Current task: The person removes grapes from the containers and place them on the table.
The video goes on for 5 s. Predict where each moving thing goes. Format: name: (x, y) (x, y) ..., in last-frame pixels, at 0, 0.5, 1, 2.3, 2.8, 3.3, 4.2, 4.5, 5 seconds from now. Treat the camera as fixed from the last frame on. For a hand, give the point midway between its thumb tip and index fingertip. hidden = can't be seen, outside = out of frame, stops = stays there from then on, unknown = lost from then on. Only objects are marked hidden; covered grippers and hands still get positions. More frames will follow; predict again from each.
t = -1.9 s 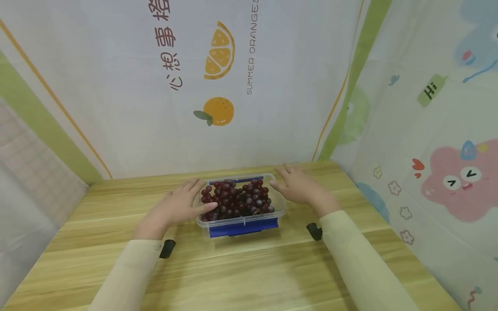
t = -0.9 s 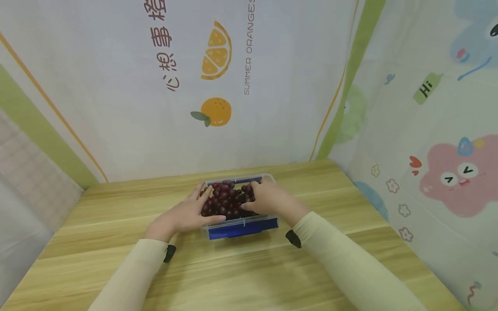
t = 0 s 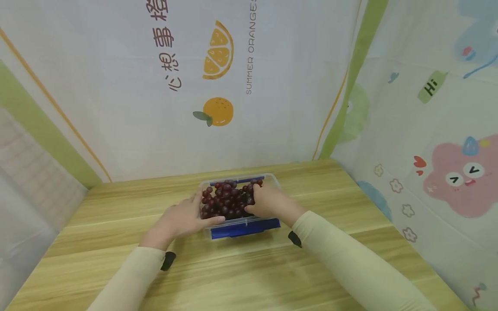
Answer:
purple grape bunch: (251, 194) (252, 194) (253, 193) (253, 193) (253, 191) (254, 188) (258, 182) (261, 180) (266, 173)
right hand: (246, 197) (248, 196) (248, 195) (248, 196) (248, 199) (248, 192) (250, 182) (254, 178) (260, 169)

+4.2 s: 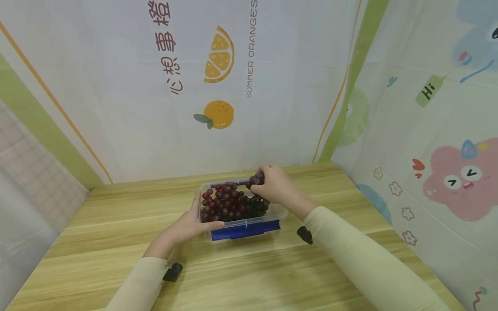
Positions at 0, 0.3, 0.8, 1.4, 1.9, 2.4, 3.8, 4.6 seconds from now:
purple grape bunch: (258, 184) (260, 182) (266, 175) (279, 167) (288, 172) (294, 178) (300, 190) (299, 191)
right hand: (250, 184) (254, 180) (259, 171) (273, 159) (285, 159) (290, 166) (298, 182) (299, 182)

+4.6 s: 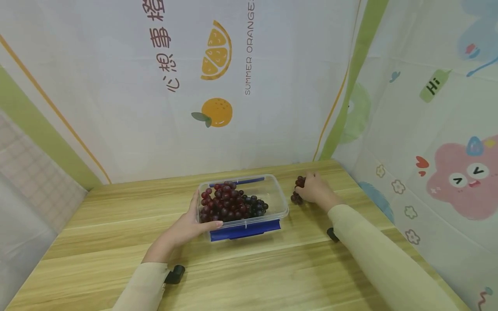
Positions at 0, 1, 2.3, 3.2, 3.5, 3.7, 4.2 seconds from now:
right hand: (299, 181) (296, 196) (271, 174) (218, 193) (214, 199) (214, 203) (218, 205)

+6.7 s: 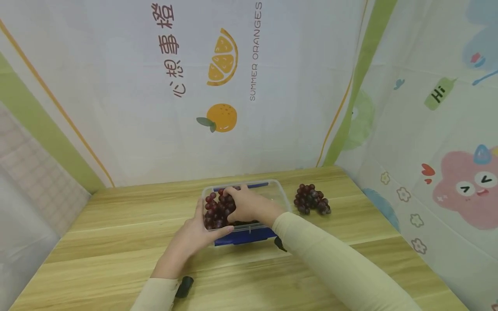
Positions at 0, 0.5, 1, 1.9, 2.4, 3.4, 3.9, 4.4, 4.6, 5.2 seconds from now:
dark red grape bunch: (228, 203) (231, 200) (234, 193) (240, 186) (245, 182) (268, 170) (285, 165) (302, 160) (308, 159) (324, 157)
right hand: (221, 207) (224, 203) (226, 194) (231, 182) (235, 177) (259, 165) (277, 159) (295, 154) (300, 152) (318, 150)

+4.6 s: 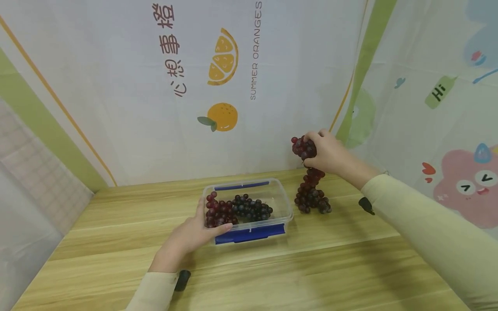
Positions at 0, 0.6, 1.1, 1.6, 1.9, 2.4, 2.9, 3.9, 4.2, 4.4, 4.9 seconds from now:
dark red grape bunch: (308, 158) (324, 156) (336, 165) (343, 176) (345, 183) (348, 191) (345, 191) (342, 191) (342, 191) (343, 191) (349, 193)
right hand: (300, 151) (318, 149) (331, 157) (339, 168) (341, 177) (348, 188) (348, 191) (340, 193) (341, 193) (342, 192) (343, 183)

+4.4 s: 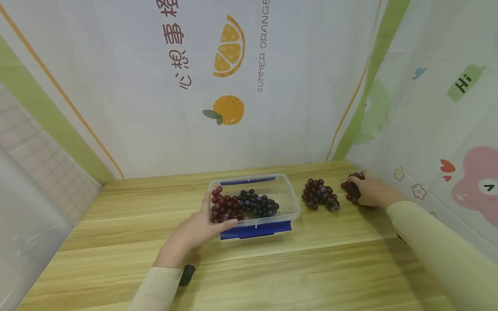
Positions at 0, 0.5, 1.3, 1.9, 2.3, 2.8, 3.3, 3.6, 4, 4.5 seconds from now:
dark red grape bunch: (353, 188) (360, 191) (361, 189) (358, 187) (356, 187) (360, 192) (361, 195) stops
right hand: (351, 189) (354, 180) (357, 181) (358, 188) (356, 191) (362, 192) (357, 193) (334, 181) (293, 174) (253, 195)

